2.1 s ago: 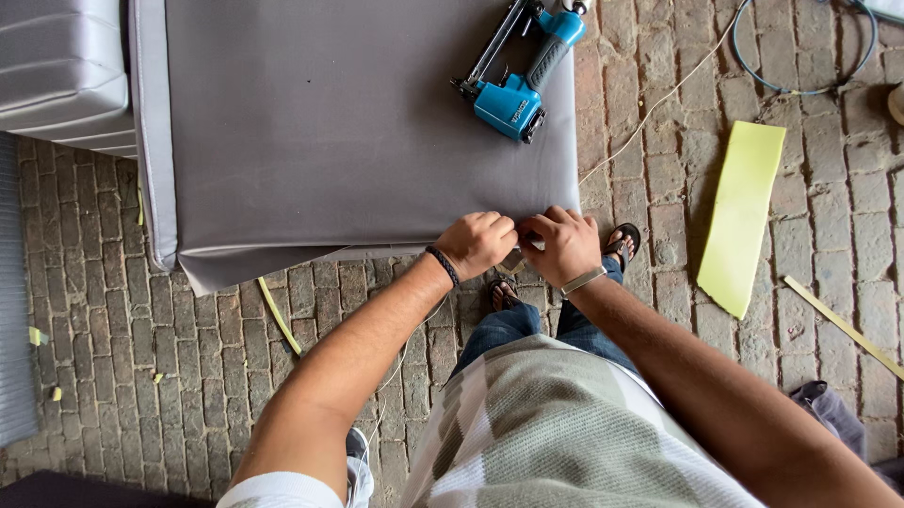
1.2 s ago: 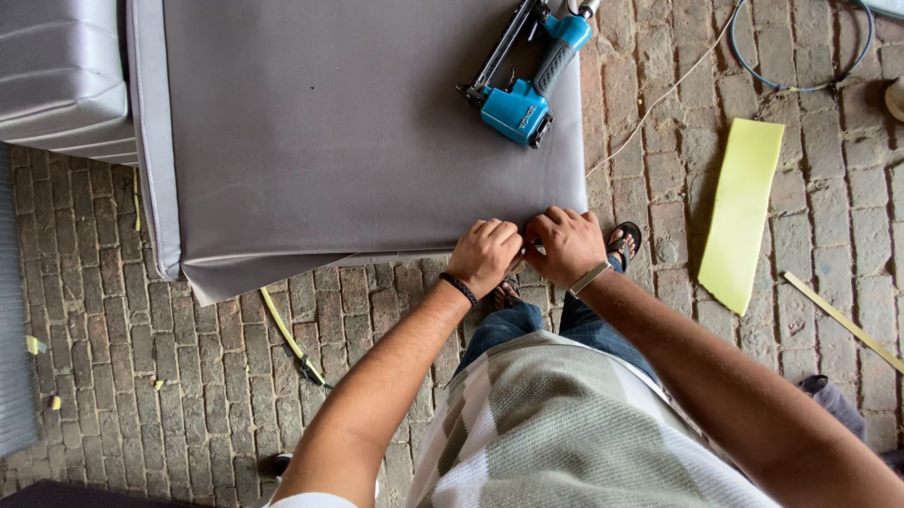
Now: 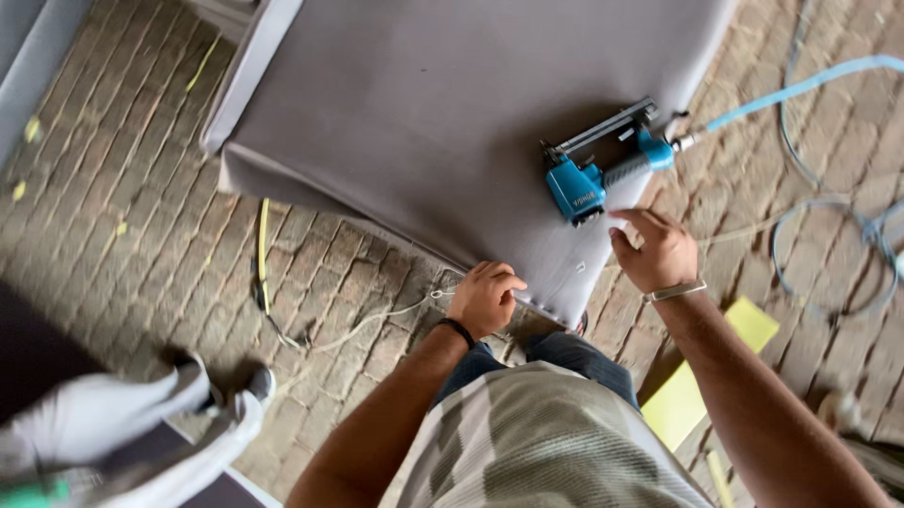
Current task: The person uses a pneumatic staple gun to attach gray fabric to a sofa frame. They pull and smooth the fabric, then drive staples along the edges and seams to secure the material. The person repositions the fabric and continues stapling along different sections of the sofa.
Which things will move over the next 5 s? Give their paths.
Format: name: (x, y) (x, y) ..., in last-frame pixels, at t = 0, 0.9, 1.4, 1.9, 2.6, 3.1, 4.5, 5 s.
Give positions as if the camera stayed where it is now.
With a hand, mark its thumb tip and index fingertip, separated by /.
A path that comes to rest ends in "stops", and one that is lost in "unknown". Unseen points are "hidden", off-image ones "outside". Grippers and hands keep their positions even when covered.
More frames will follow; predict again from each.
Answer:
teal pneumatic staple gun: (605, 161) (605, 161) (605, 161) (605, 161) (605, 161) (605, 161) (578, 197) (463, 127)
gray upholstery fabric sheet: (480, 120) (465, 81) (334, 61) (362, 86) (349, 63) (362, 76) (473, 80) (420, 71)
left hand: (509, 289)/(521, 287) (262, 182)/(259, 196) (247, 171)/(241, 182) (296, 154)/(281, 173) (278, 148)/(288, 150) (273, 147)/(271, 154) (288, 169)/(284, 166) (266, 147)/(279, 166)
right hand: (616, 234)/(616, 214) (472, 145)/(474, 137) (254, 150)/(240, 154) (252, 159)/(258, 154) (281, 168)/(281, 140) (289, 168)/(276, 151) (561, 233)/(567, 185) (438, 129)/(402, 102)

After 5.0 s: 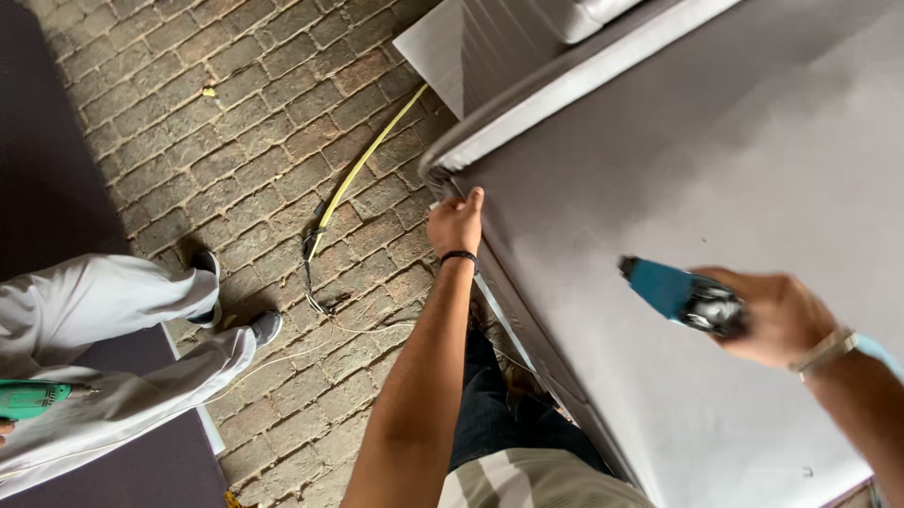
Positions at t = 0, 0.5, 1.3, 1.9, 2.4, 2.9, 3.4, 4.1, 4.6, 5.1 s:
teal pneumatic staple gun: (688, 296) (608, 146) outside (751, 244) (707, 230) (863, 198) (555, 113) (408, 114) (417, 129) (424, 135)
gray upholstery fabric sheet: (706, 240) (638, 223) outside outside outside outside outside (631, 209) (629, 207) (643, 206)
light blue air hose: (883, 356) (883, 356) (883, 356) outside (869, 376) outside (656, 90) stops
left hand: (475, 188)/(474, 211) (483, 202)/(484, 214) (742, 322)/(727, 336) (532, 178)/(537, 179) (516, 180)/(524, 173) (553, 186)/(559, 184) (487, 184)/(501, 205) (471, 184)/(456, 205) (472, 183)/(455, 202) (496, 200)/(494, 218)
right hand: (703, 325)/(683, 274) (656, 193)/(658, 177) (739, 398)/(785, 356) outside (684, 256)/(704, 234) outside (569, 204)/(543, 162) (517, 161)/(507, 145) (522, 155)/(523, 150) (523, 155)/(519, 142)

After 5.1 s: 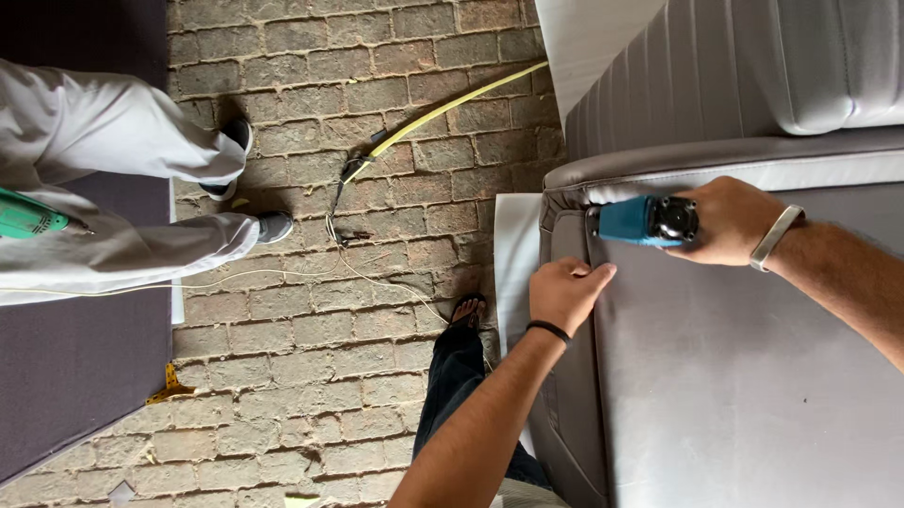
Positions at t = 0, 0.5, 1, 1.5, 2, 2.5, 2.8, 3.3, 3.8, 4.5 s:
teal pneumatic staple gun: (650, 222) (660, 229) (649, 234) (651, 254) (649, 267) (655, 279) (649, 287) (656, 307) (655, 321) (647, 340)
gray upholstery fabric sheet: (749, 346) (749, 347) (742, 350) (756, 369) (745, 371) (751, 379) (749, 383) (750, 390) (753, 398) (750, 407)
left hand: (614, 272)/(599, 287) (608, 267)/(586, 283) (600, 272)/(590, 282) (610, 284)/(592, 304) (608, 282)/(589, 304) (618, 325)/(598, 344) (613, 330)/(597, 347) (632, 397)/(608, 398) (620, 367)/(600, 389) (612, 364)/(602, 378)
right hand: (671, 243)/(673, 225) (675, 250)/(668, 228) (667, 253)/(670, 240) (666, 273)/(671, 255) (669, 283)/(669, 269) (669, 300)/(677, 288) (672, 309)/(678, 301) (677, 325)/(677, 308) (676, 344)/(683, 332) (674, 360)/(679, 351)

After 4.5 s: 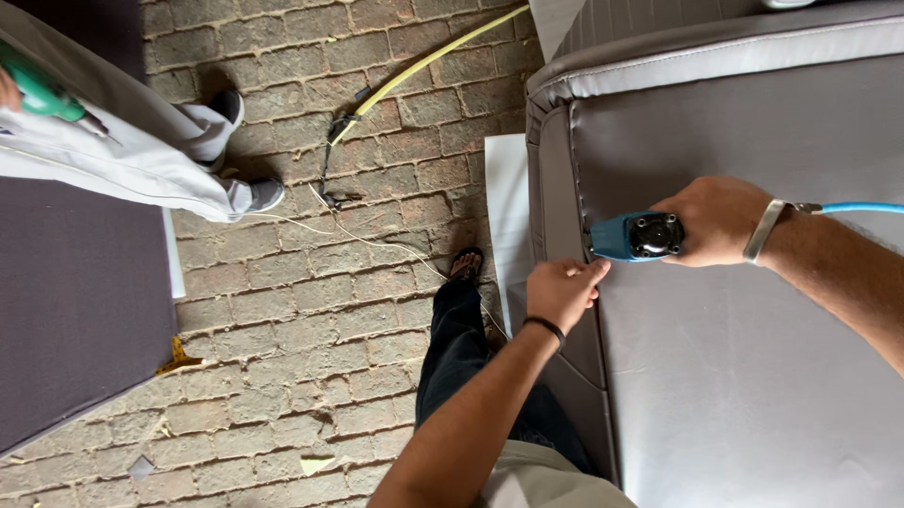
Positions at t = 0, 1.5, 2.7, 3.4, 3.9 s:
teal pneumatic staple gun: (638, 237) (643, 247) (649, 266) (654, 290) (655, 312)
gray upholstery fabric sheet: (746, 303) (746, 314) (752, 337) (761, 343) (763, 350)
left hand: (605, 265)/(596, 282) (610, 293)/(606, 308) (616, 332)/(606, 331) (620, 345)/(611, 365) (635, 374)/(611, 394)
right hand: (666, 252)/(671, 244) (666, 282)/(682, 264) (669, 302)/(680, 277) (671, 322)/(686, 302) (670, 344)/(686, 323)

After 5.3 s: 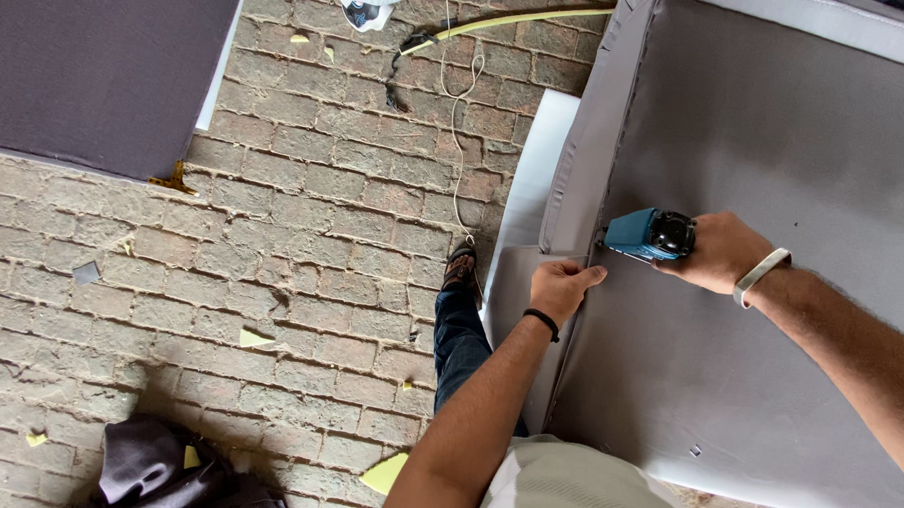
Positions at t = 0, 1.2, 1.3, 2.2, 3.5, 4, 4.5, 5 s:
teal pneumatic staple gun: (651, 236) (645, 266) (643, 272) (634, 312) (615, 381) (602, 402) (652, 384) (684, 475)
gray upholstery fabric sheet: (742, 261) (739, 261) (739, 258) (726, 287) stops
left hand: (601, 271)/(589, 288) (593, 296)/(578, 310) (598, 295)/(582, 310) (558, 327)/(558, 318) (494, 310)/(493, 304) (502, 313)/(502, 307) (519, 322)/(519, 311) (611, 383)/(640, 331)
right hand: (652, 263)/(666, 253) (651, 295)/(665, 287) (653, 300)/(672, 295) (640, 343)/(652, 336) (629, 406)/(632, 394) (621, 419)/(619, 408) (640, 425)/(660, 367) (660, 469)/(663, 484)

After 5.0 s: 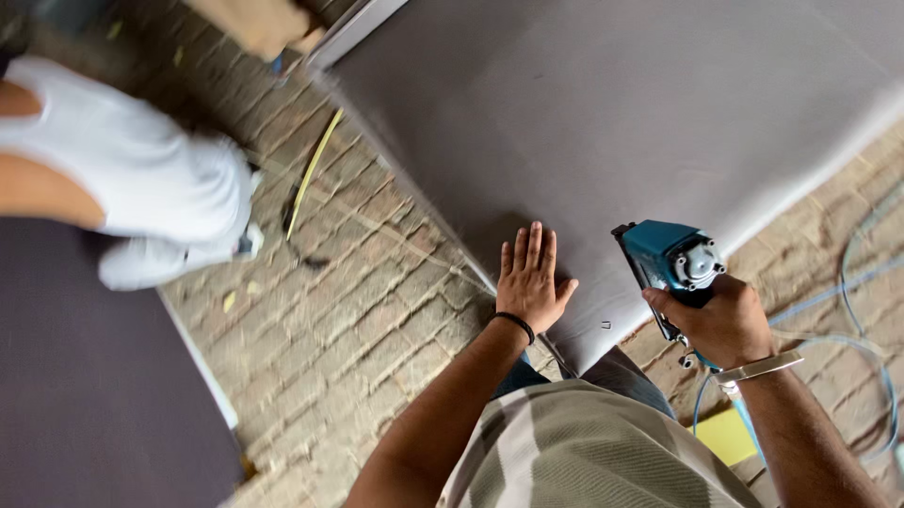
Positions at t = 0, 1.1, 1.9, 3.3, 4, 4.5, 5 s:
teal pneumatic staple gun: (674, 279) outside outside outside stops
gray upholstery fabric sheet: (607, 134) (607, 134) (607, 134) outside outside outside outside
left hand: (575, 278)/(550, 229) (808, 196)/(830, 129) outside outside outside outside outside
right hand: (651, 296)/(671, 300) outside outside outside outside outside outside

